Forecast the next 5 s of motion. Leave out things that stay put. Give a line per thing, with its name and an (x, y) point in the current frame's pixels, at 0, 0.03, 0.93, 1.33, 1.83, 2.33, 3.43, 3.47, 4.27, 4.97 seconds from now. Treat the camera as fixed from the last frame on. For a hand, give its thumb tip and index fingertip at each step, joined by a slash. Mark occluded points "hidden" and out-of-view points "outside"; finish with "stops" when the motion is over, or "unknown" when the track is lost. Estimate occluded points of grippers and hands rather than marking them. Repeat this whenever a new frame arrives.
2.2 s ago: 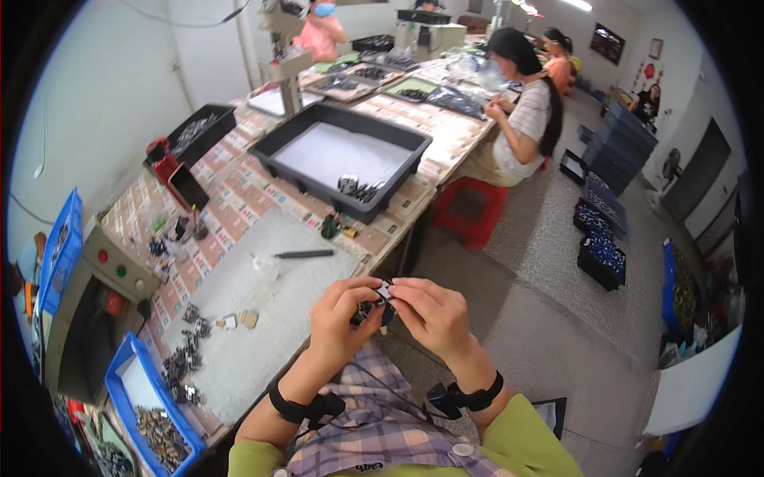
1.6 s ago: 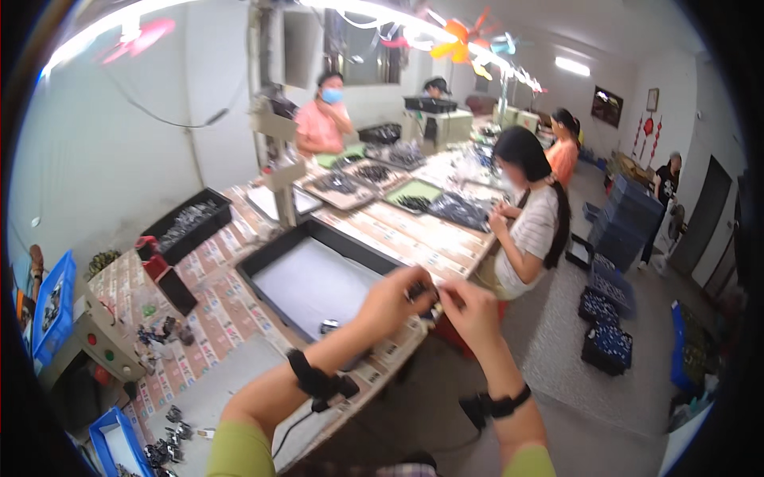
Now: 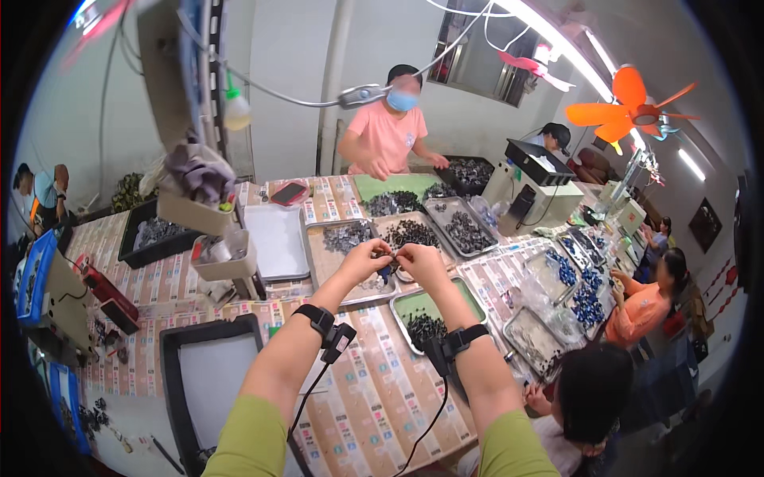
bunch of small blue and black toy cars: (386, 265) (387, 261) (373, 217) (375, 216) (373, 208) (384, 204) (379, 212) (379, 212) (389, 216) (389, 221)
left hand: (389, 260)/(387, 253) (390, 257)/(388, 250) (375, 212)/(372, 205) (377, 207)/(371, 195) (378, 205)/(369, 188) (381, 202)/(375, 184) (381, 203)/(373, 186) (381, 202)/(372, 185) (388, 208)/(395, 204) (384, 218)/(395, 209)
right hand: (399, 258)/(401, 255) (400, 255)/(401, 252) (398, 267)/(397, 268) (404, 235)/(408, 228) (401, 203)/(398, 199) (399, 209)/(399, 191) (390, 206)/(385, 204) (390, 207)/(385, 205) (390, 218)/(390, 213) (389, 222)/(390, 218)

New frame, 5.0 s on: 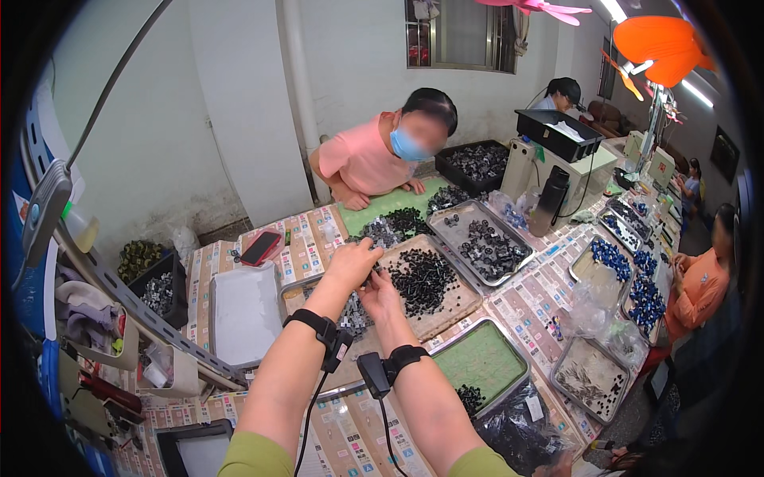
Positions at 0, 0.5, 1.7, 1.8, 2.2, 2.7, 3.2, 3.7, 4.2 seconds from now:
bunch of small blue and black toy cars: (374, 271) (366, 278) hidden hidden hidden hidden hidden hidden (92, 431)

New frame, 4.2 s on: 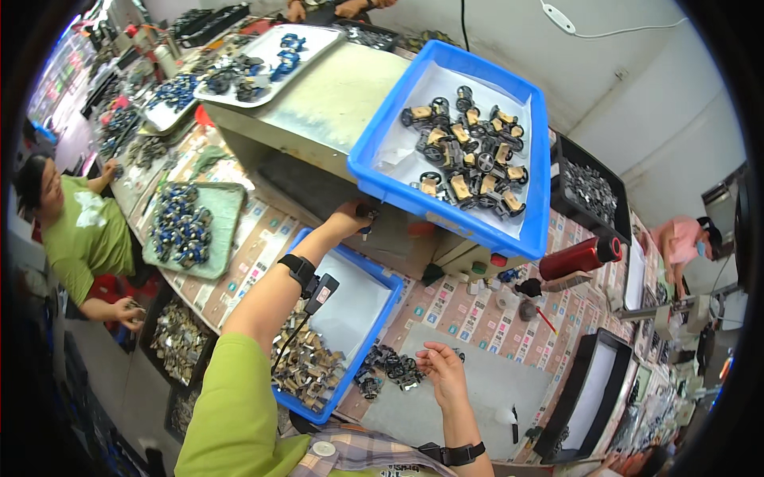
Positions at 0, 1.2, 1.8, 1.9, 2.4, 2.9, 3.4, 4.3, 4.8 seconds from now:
bunch of small blue and black toy cars: (366, 216) (371, 214) (374, 226) (374, 228) (377, 241) (510, 280) hidden hidden (494, 274)
left hand: (370, 221)/(369, 208) (374, 206)/(372, 196) (404, 197)/(402, 188) (408, 197)/(406, 189) (372, 243)/(374, 229) (500, 290)/(508, 272) (488, 268)/(487, 254) (487, 277)/(485, 257) (400, 359)/(404, 363)

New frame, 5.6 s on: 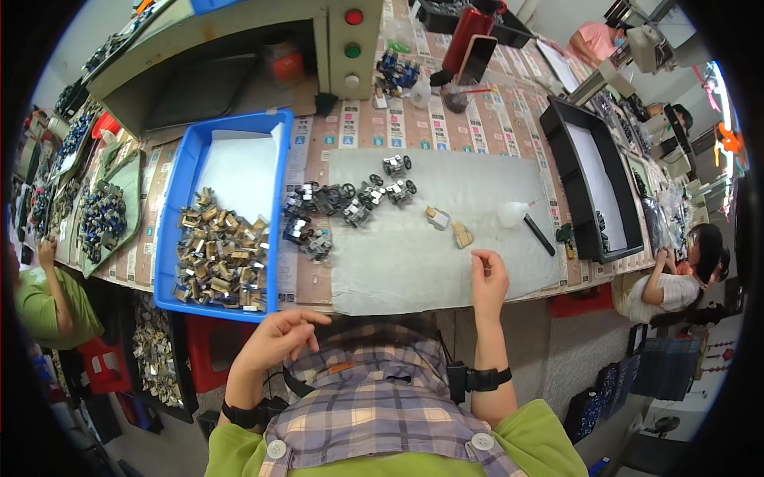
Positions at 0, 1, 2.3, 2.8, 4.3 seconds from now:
gold toy car body shell: (462, 235) (474, 235) (498, 278) (444, 281) (56, 221)
gold and white toy car body shell: (437, 218) (437, 218) (454, 255) (386, 296) (80, 253)
left hand: (311, 328)/(326, 320) (400, 265)/(399, 250) (436, 256)/(442, 251) (363, 302)/(368, 298) (79, 258)/(81, 259)
right hand: (475, 258)/(476, 256) (460, 241)/(475, 225) (480, 296)/(497, 260) (427, 307)/(446, 266) (66, 214)/(66, 210)

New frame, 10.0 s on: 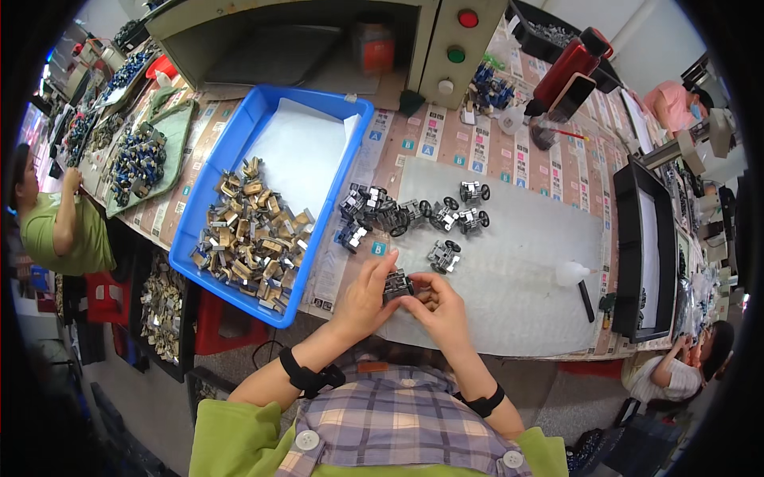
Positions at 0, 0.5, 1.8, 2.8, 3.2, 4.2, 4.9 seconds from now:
black and silver wheeled toy car chassis: (398, 286) (411, 298) (466, 295) (471, 276) stops
blue tray of gold body shells: (272, 200) (272, 200) (272, 200) (270, 198) (225, 197) (207, 144) (204, 135)
left hand: (399, 297)/(392, 249) (411, 335)/(403, 262) (420, 340)/(425, 280) (216, 203)/(216, 196) (173, 234)/(182, 219) (211, 224)/(188, 210) (217, 238)/(198, 224)
right hand: (406, 297)/(411, 281) (424, 292)/(424, 282) (476, 289)/(480, 287) (299, 272)/(327, 252) (295, 253)/(315, 234) (228, 219)/(209, 172) (210, 219)/(195, 184)

